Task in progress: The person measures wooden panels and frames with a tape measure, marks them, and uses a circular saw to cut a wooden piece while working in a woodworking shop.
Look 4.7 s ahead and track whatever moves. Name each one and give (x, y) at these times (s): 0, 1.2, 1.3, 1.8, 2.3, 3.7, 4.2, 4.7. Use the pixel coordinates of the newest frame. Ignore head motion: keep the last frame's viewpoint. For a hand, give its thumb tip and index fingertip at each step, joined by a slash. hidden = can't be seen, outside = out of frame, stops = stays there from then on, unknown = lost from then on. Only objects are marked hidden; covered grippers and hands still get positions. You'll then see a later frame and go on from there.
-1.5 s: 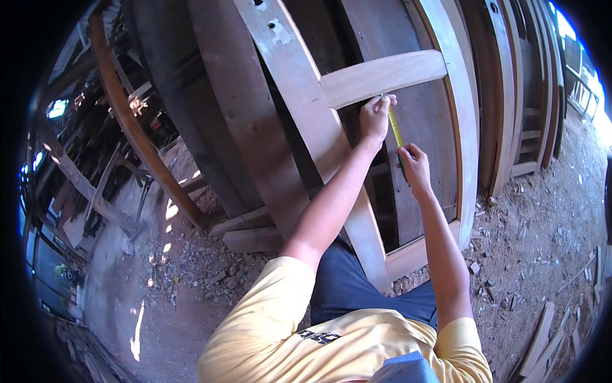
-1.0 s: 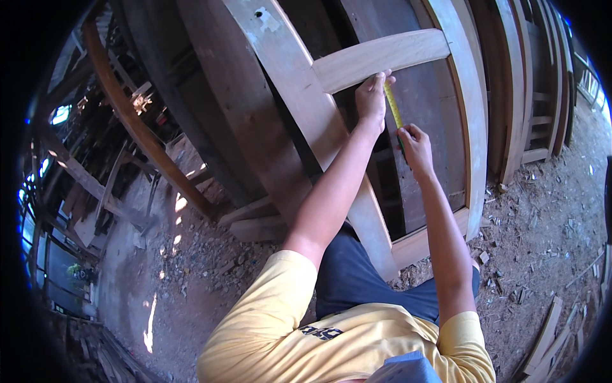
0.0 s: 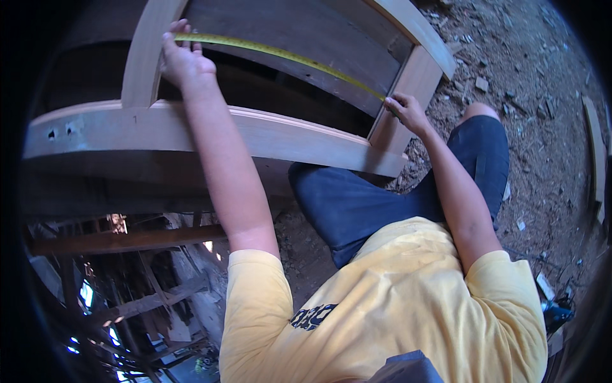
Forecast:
green tape measure with yellow blade: (390, 103) (400, 117) (399, 117) (389, 116) (387, 115) (380, 146) (377, 147) (388, 140)
left hand: (168, 37)/(177, 24) (144, 47)/(157, 34) (143, 47)/(155, 34) (131, 53)/(146, 37) (131, 52)/(148, 36) (158, 107)/(163, 107) (154, 107)/(157, 109) (136, 108)/(139, 108)
right hand: (388, 101)/(390, 107) (391, 114)/(392, 115) (390, 115)/(391, 116) (388, 114)/(390, 117) (386, 112)/(394, 116) (382, 146)/(386, 148) (380, 148)/(384, 149) (382, 141)/(383, 143)

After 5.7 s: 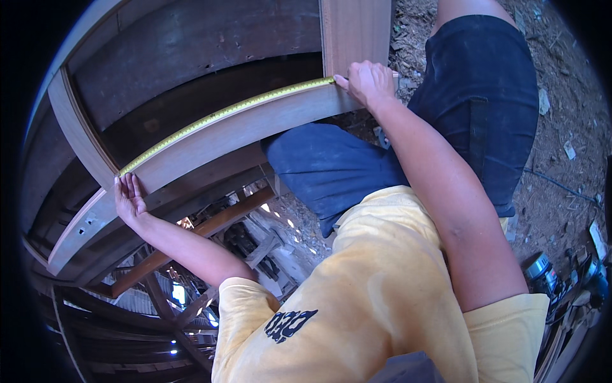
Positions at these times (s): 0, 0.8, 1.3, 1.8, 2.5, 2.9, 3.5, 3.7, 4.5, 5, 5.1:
green tape measure with yellow blade: (342, 81) (340, 80) (333, 83) outside outside outside outside outside outside outside outside
left hand: (116, 180)/(120, 176) (116, 180)/(120, 176) (127, 176)/(131, 172) (80, 71)/(84, 70) (79, 68)/(86, 69) (70, 83)/(75, 83) (69, 88)/(73, 87) (71, 78)/(77, 78) (64, 87)/(67, 89) (65, 80)/(69, 80) (70, 75)/(75, 75)
right hand: (339, 79)/(356, 78) (335, 79)/(360, 75) (343, 78)/(362, 76) outside outside outside outside outside outside outside outside

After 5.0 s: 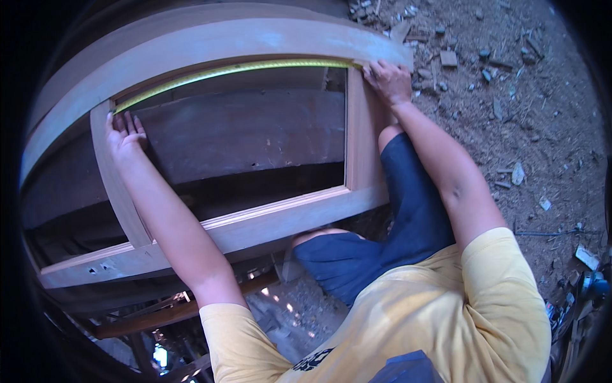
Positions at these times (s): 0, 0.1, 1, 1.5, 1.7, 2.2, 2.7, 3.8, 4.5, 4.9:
green tape measure with yellow blade: (366, 67) (368, 69) (497, 274) (530, 376) (549, 367) hidden hidden hidden hidden hidden
left hand: (110, 111)/(113, 114) (116, 109)/(119, 112) (215, 117)/(223, 124) (292, 62)/(305, 72) (263, 27)/(273, 35) unknown
right hand: (366, 70)/(373, 72) (370, 69)/(378, 70) (500, 292)/(508, 286) (548, 360)/(551, 342) unknown

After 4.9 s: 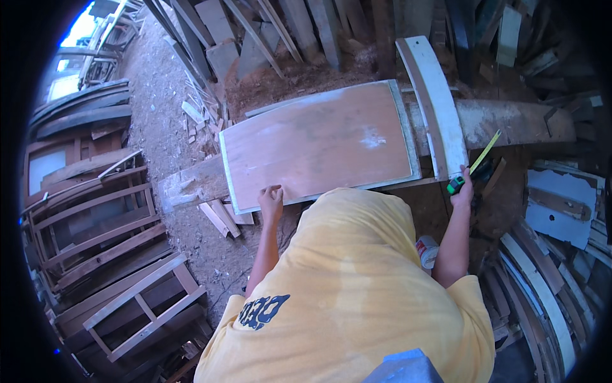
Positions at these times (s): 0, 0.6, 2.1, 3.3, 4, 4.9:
green tape measure with yellow blade: (455, 185) (398, 183) (425, 179) stops
left hand: (281, 190)/(279, 186) (294, 177)/(298, 173) (240, 204)/(234, 202) stops
right hand: (467, 168)/(459, 164) (388, 167)/(389, 171) (410, 169)/(417, 175) (420, 167)/(427, 171) stops

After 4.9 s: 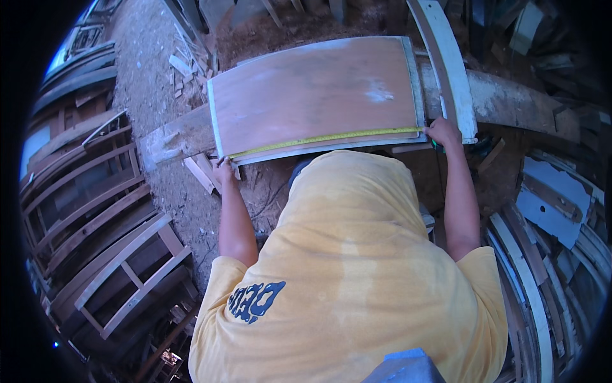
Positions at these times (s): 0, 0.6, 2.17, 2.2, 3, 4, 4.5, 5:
green tape measure with yellow blade: (434, 143) (406, 147) (391, 108) (416, 98) (507, 101) stops
plywood panel with white edges: (316, 97) (316, 97) (316, 97) (316, 97) (316, 97) (316, 97) (316, 97) (330, 93)
short brown wooden batten: (491, 155) (491, 155) (491, 155) (491, 155) (491, 155) (494, 148) (498, 179) (474, 137)
left hand: (228, 155)/(224, 157) (235, 154)/(232, 155) (302, 114)/(315, 113) (308, 112)/(320, 112) (524, 123)/(532, 113) unknown
right hand: (425, 130)/(432, 133) (394, 139)/(402, 141) (381, 103)/(406, 91) (401, 99)/(425, 91) (480, 163)/(482, 164) (487, 163)/(489, 166) (491, 186)/(486, 191) (450, 169)/(463, 170)

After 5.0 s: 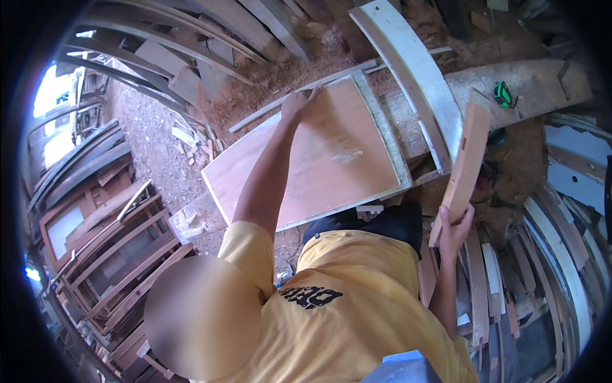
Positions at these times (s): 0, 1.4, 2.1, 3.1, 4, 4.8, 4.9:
plywood panel with white edges: (306, 158) (276, 174) (293, 171) (265, 183) (264, 201) (267, 192) (278, 184)
short brown wooden batten: (464, 168) (355, 136) (364, 118) hidden hidden hidden hidden
left hand: (320, 84)/(307, 90) (267, 77)/(262, 96) (275, 80)/(264, 98) (346, 184)/(339, 155) (256, 229)/(244, 232) (242, 213)/(231, 219) (258, 210)/(245, 207)
right hand: (445, 208)/(462, 201) (376, 185)/(378, 191) (381, 164)/(387, 149) (377, 146)/(396, 151) (389, 138)/(395, 138) (399, 142)/(402, 138) (397, 140)/(400, 138)

